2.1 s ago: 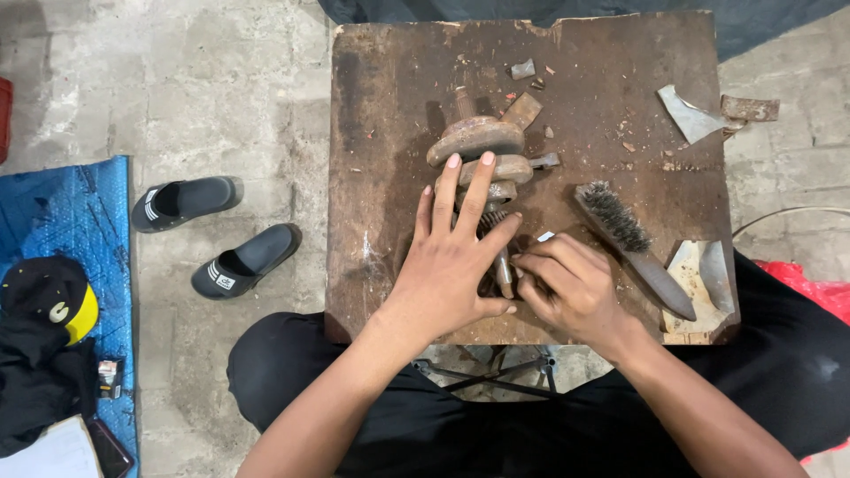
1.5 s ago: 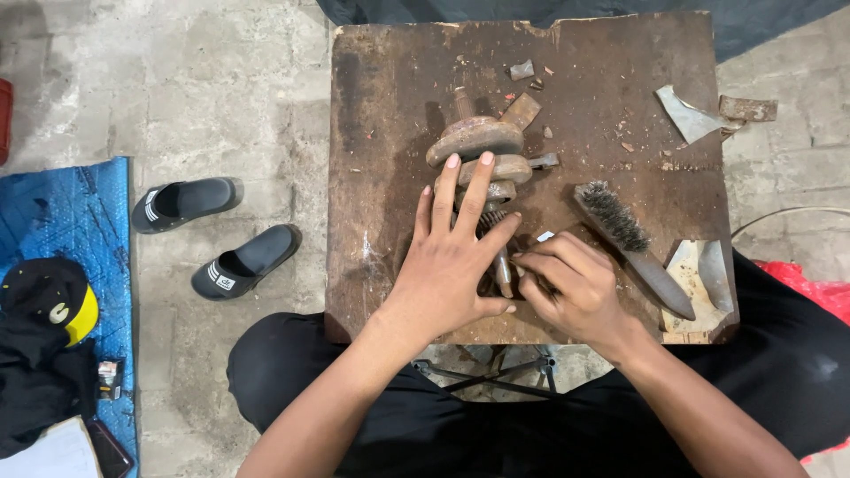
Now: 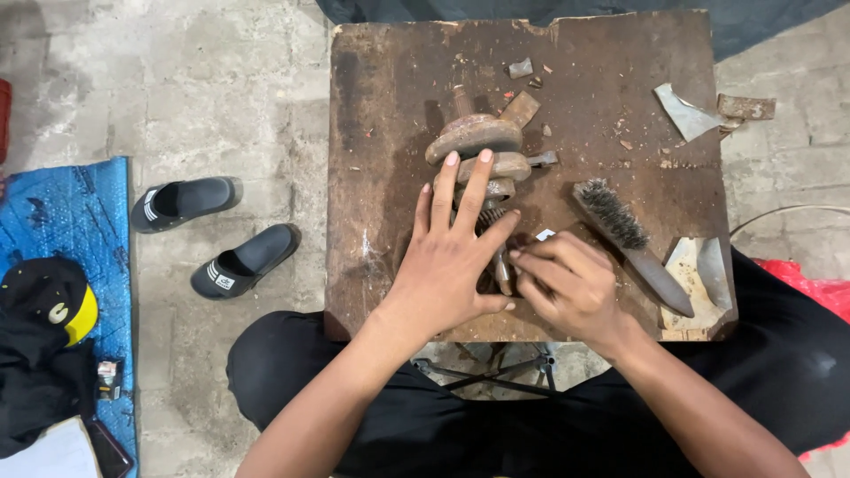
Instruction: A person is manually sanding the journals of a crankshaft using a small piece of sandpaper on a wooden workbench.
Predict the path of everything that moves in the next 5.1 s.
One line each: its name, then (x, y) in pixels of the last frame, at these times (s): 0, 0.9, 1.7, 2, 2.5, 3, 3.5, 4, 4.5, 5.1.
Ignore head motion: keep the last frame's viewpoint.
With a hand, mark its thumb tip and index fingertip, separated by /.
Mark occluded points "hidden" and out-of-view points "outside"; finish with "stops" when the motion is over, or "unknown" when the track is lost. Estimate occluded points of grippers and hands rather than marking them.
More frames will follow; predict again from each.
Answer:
left hand: (505, 307)/(511, 219) (507, 311)/(511, 221) (511, 312)/(519, 196) (508, 310)/(516, 188) (511, 310)/(517, 193) (514, 310)/(516, 193) (514, 311)/(517, 191) (512, 311)/(512, 193) stops
right hand: (520, 267)/(520, 259) (522, 257)/(517, 253) (524, 256)/(514, 249) (517, 273)/(515, 264) (528, 258)/(518, 245) (521, 269)/(525, 244) (512, 260)/(501, 253) (514, 260)/(505, 262) stops

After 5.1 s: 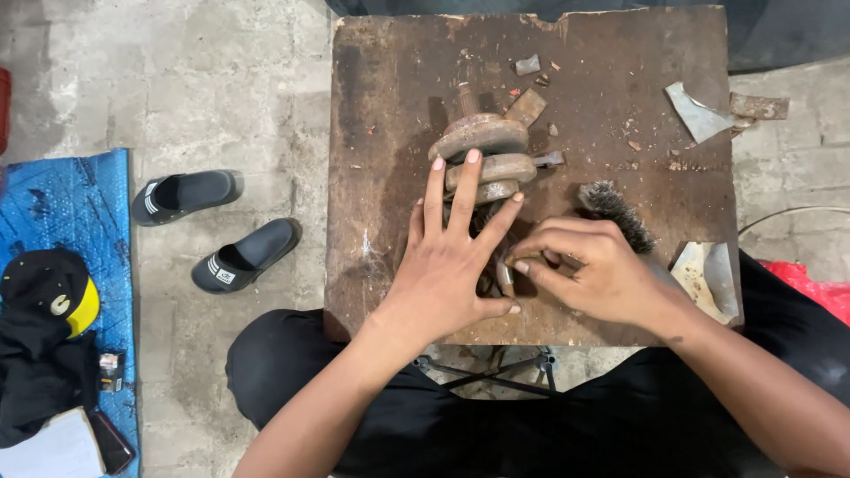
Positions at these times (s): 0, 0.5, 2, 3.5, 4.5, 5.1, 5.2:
small folded piece of sandpaper: (513, 260) (505, 277) (511, 270) (516, 284) (508, 274) stops
right hand: (519, 266)/(513, 260) (510, 282)/(502, 282) (516, 282)/(515, 275) (517, 292)/(518, 292) (512, 278)/(523, 282) stops

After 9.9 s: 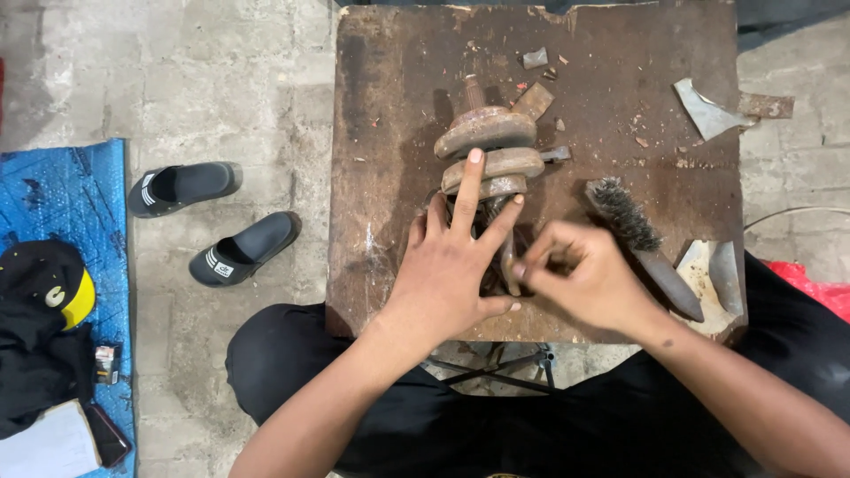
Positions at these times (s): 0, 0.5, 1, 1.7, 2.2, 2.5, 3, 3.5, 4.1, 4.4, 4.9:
left hand: (509, 310)/(517, 200) (511, 309)/(517, 200) (509, 308)/(518, 199) (507, 307)/(518, 199) (506, 307)/(520, 198) (504, 304)/(519, 199) (509, 309)/(519, 199) (506, 309)/(519, 200) (501, 314)/(518, 207) (477, 301)/(510, 207) (494, 300)/(511, 204)
right hand: (518, 269)/(527, 275) (524, 261)/(538, 262) (524, 268)/(525, 253) (532, 272)/(529, 276) (530, 278)/(523, 282) (523, 281)/(523, 287) (531, 269)/(530, 271) (522, 273)/(523, 273) (521, 272)/(519, 274) (513, 278)/(515, 286) (524, 268)/(529, 272)

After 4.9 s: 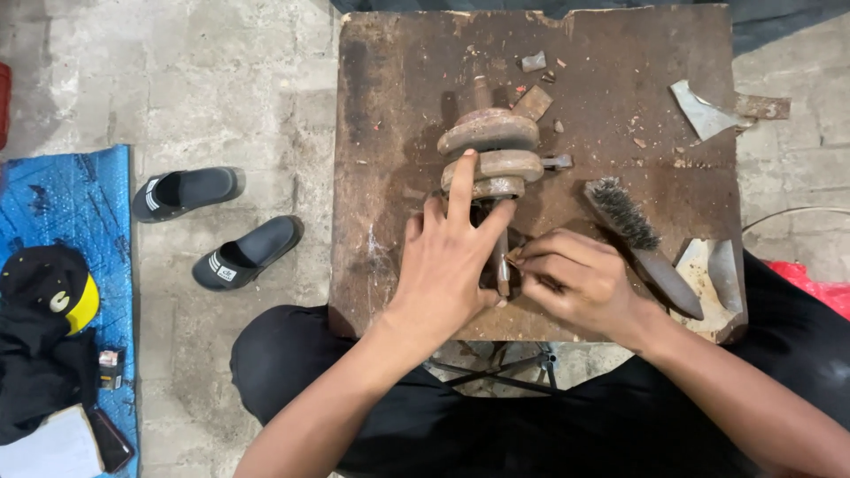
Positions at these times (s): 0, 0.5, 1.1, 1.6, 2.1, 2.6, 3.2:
small folded piece of sandpaper: (514, 258) (506, 276) (515, 257) (509, 272) (506, 270) (512, 259) (511, 269)

